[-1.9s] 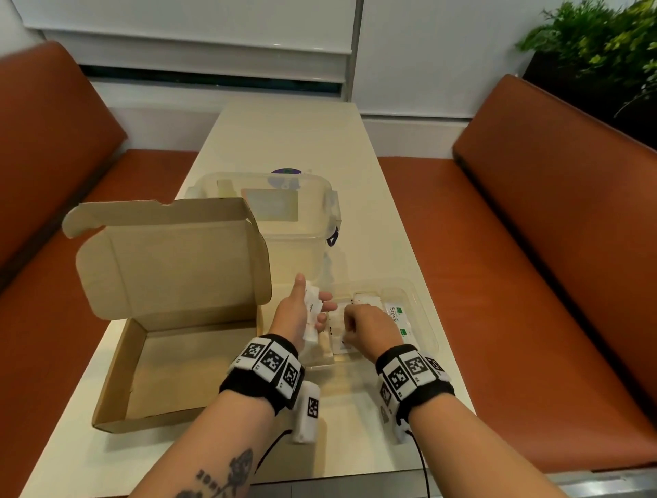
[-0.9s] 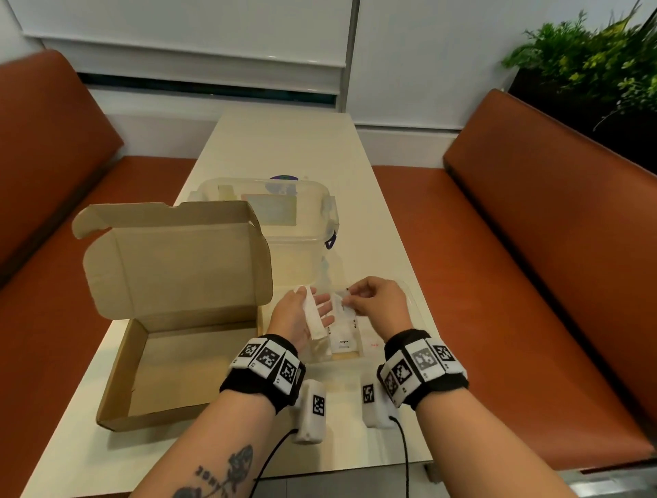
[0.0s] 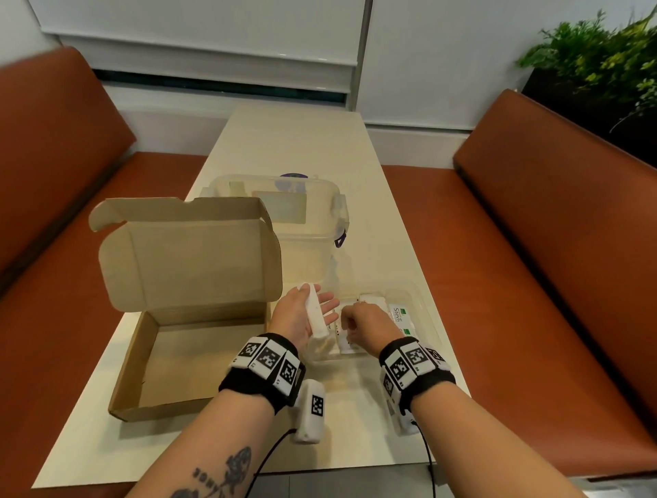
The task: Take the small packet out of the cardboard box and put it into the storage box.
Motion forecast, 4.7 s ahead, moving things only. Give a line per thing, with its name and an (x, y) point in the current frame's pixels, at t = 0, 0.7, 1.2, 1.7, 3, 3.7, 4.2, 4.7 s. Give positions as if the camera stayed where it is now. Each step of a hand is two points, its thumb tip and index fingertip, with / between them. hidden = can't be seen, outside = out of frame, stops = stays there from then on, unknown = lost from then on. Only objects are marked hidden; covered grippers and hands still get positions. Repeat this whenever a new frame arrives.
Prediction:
bunch of small white packets: (317, 311) (313, 305) (318, 309) (303, 291) (301, 282) (315, 307) (338, 281) (324, 304)
small white paper packet: hidden hidden (333, 297) (358, 290) (330, 322) hidden hidden hidden
left hand: (308, 287)/(322, 291) (306, 284)/(323, 292) (324, 292)/(329, 290) (312, 291)/(316, 285) (302, 269)/(318, 276) (308, 271)/(320, 271) (326, 291)/(324, 289) (321, 280)/(320, 285)
right hand: (356, 331)/(345, 331) (314, 316)/(317, 309) (344, 305)/(333, 300) (362, 295)/(362, 283) (338, 322)/(332, 312) (322, 312)/(323, 305) (341, 282)/(355, 276) (321, 309)/(331, 300)

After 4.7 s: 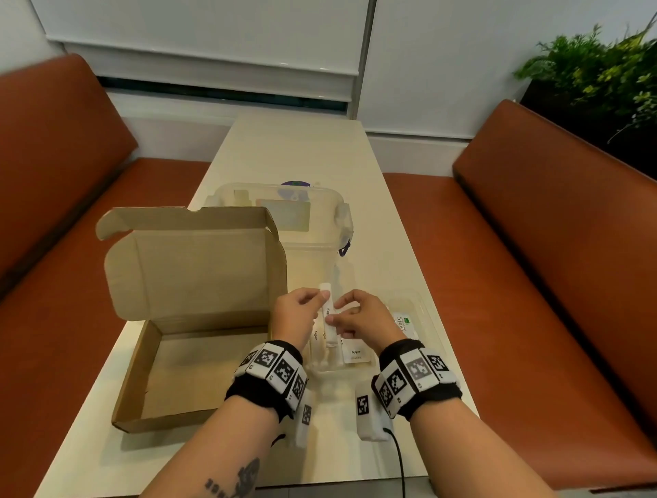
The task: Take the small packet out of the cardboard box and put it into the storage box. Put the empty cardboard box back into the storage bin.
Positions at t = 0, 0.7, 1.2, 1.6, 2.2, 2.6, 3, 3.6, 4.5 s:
brown cardboard box: (197, 322) (197, 322) (197, 322) (202, 318) (197, 329) (205, 336) (202, 354) (211, 358) (219, 354)
bunch of small white packets: (328, 313) (323, 333) hidden hidden hidden hidden hidden hidden hidden
left hand: (326, 289)/(325, 294) (310, 310)/(315, 305) (275, 268)/(277, 276) (152, 267)/(100, 264) (93, 265)/(133, 273) (69, 292)/(131, 291) (111, 300)/(138, 321) (144, 331)/(150, 326) (170, 336)/(157, 329)
right hand: (326, 319)/(336, 309) (334, 343)/(323, 327) (308, 282)/(309, 280) (263, 260)/(268, 260) (275, 245)/(247, 263) (265, 278)/(263, 288) (260, 308)/(259, 304) (269, 321)/(266, 310) (264, 340)/(280, 319)

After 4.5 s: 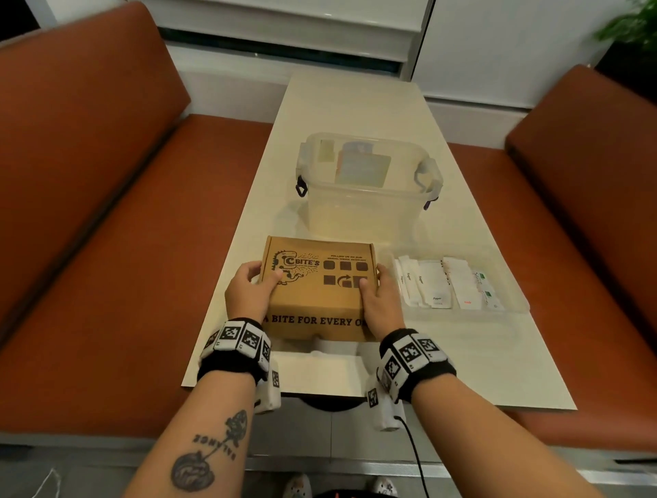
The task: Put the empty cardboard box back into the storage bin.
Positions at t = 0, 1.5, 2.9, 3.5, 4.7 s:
brown cardboard box: (318, 287) (356, 156) (375, 155) (370, 166) (375, 172)
left hand: (279, 267)/(263, 261) (282, 150)/(283, 156) (333, 147)/(327, 138) (364, 170)/(361, 156) (335, 148)/(327, 147)
right hand: (362, 277)/(372, 262) (404, 176)/(420, 163) (413, 155)/(415, 142) (385, 176)/(382, 171) (414, 164)/(416, 152)

